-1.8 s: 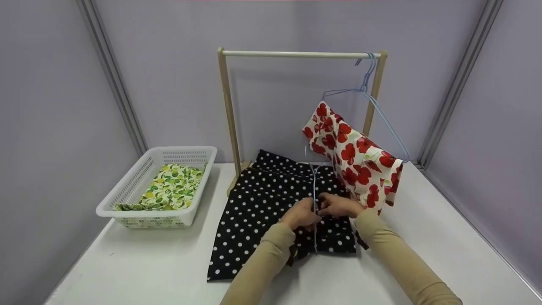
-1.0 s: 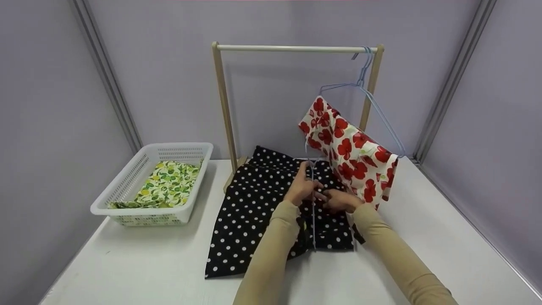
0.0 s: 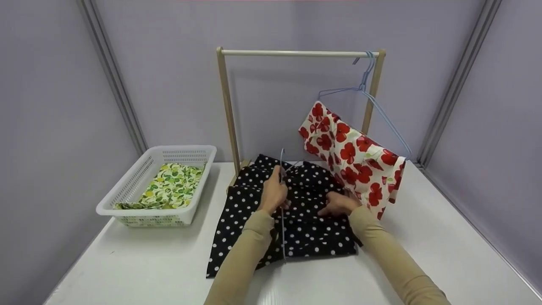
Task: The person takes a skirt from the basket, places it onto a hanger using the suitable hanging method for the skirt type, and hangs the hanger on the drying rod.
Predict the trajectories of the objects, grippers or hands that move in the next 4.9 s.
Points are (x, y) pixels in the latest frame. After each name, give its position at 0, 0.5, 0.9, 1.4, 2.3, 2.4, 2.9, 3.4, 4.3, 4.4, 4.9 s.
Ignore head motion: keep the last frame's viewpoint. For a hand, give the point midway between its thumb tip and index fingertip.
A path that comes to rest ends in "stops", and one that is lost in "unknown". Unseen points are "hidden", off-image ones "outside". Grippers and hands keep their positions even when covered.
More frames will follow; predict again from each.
right hand: (322, 209) (308, 209) (309, 211) (320, 198) (321, 177) (324, 176) (327, 177) (321, 189) (318, 193) (319, 193) (304, 207)

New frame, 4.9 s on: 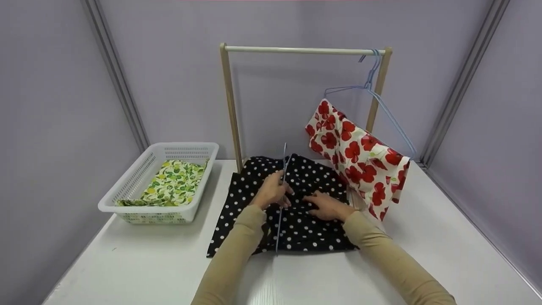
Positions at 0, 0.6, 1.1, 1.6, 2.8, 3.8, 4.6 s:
black polka-dot skirt: (285, 208) (290, 189) (286, 189) (284, 189) (311, 157) (317, 150) (322, 142)
light blue wire hanger: (283, 186) (289, 167) (293, 154) (289, 136) (334, 108) (347, 100) (355, 93)
left hand: (285, 178) (287, 152) (281, 172) (281, 169) (319, 199) (324, 210) (327, 203)
right hand: (304, 205) (286, 204) (294, 193) (301, 179) (329, 147) (339, 138) (345, 129)

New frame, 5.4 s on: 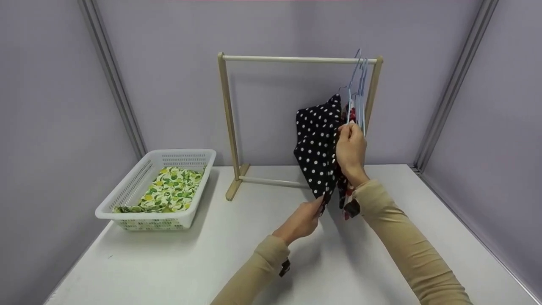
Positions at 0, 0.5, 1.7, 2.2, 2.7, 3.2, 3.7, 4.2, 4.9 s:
black polka-dot skirt: (319, 147) (320, 157) (326, 156) (328, 157) (327, 159) (329, 163) stops
light blue wire hanger: (350, 95) (347, 102) (357, 101) (359, 102) stops
left hand: (325, 202) (326, 205) (331, 206) (333, 207) (333, 211) (324, 209) (310, 202) (287, 200) (268, 200)
right hand: (342, 127) (344, 126) (354, 124) (355, 125) (361, 120) (374, 123) (387, 135) (383, 154) (376, 171)

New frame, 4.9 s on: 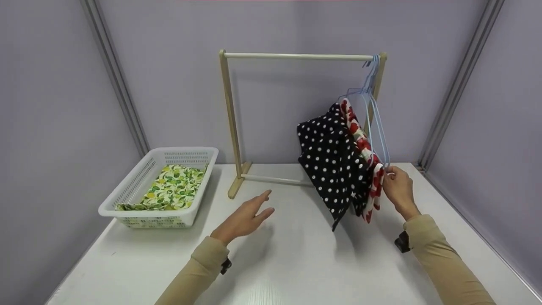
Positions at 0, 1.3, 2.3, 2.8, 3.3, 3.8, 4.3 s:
green and yellow lemon-print skirt: (170, 191) (170, 191) (170, 191) (174, 187) (174, 188) (172, 189) (178, 175)
left hand: (270, 200) (218, 195) (171, 208) (168, 209) (154, 206) (152, 182) (151, 157)
right hand: (380, 171) (362, 199) (361, 203) (360, 205) stops

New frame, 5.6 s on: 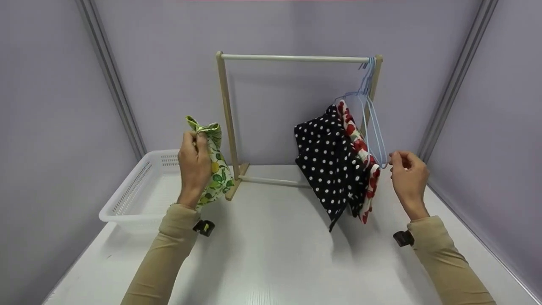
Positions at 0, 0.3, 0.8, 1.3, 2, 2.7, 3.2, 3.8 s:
green and yellow lemon-print skirt: (213, 167) (216, 162) (234, 163) (259, 207) (269, 223) (266, 222) (272, 226) (279, 228)
left hand: (201, 138) (204, 130) (229, 124) (271, 168) (288, 211) (251, 191) (245, 198) (239, 200)
right hand: (391, 154) (382, 151) (321, 175) (282, 179) (299, 196) (289, 231) (300, 223) (317, 201)

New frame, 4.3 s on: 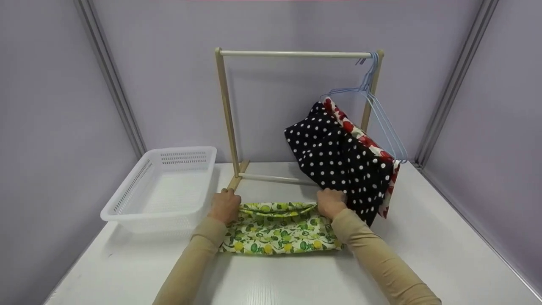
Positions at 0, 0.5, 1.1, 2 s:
green and yellow lemon-print skirt: hidden (279, 198) (282, 187) (283, 191)

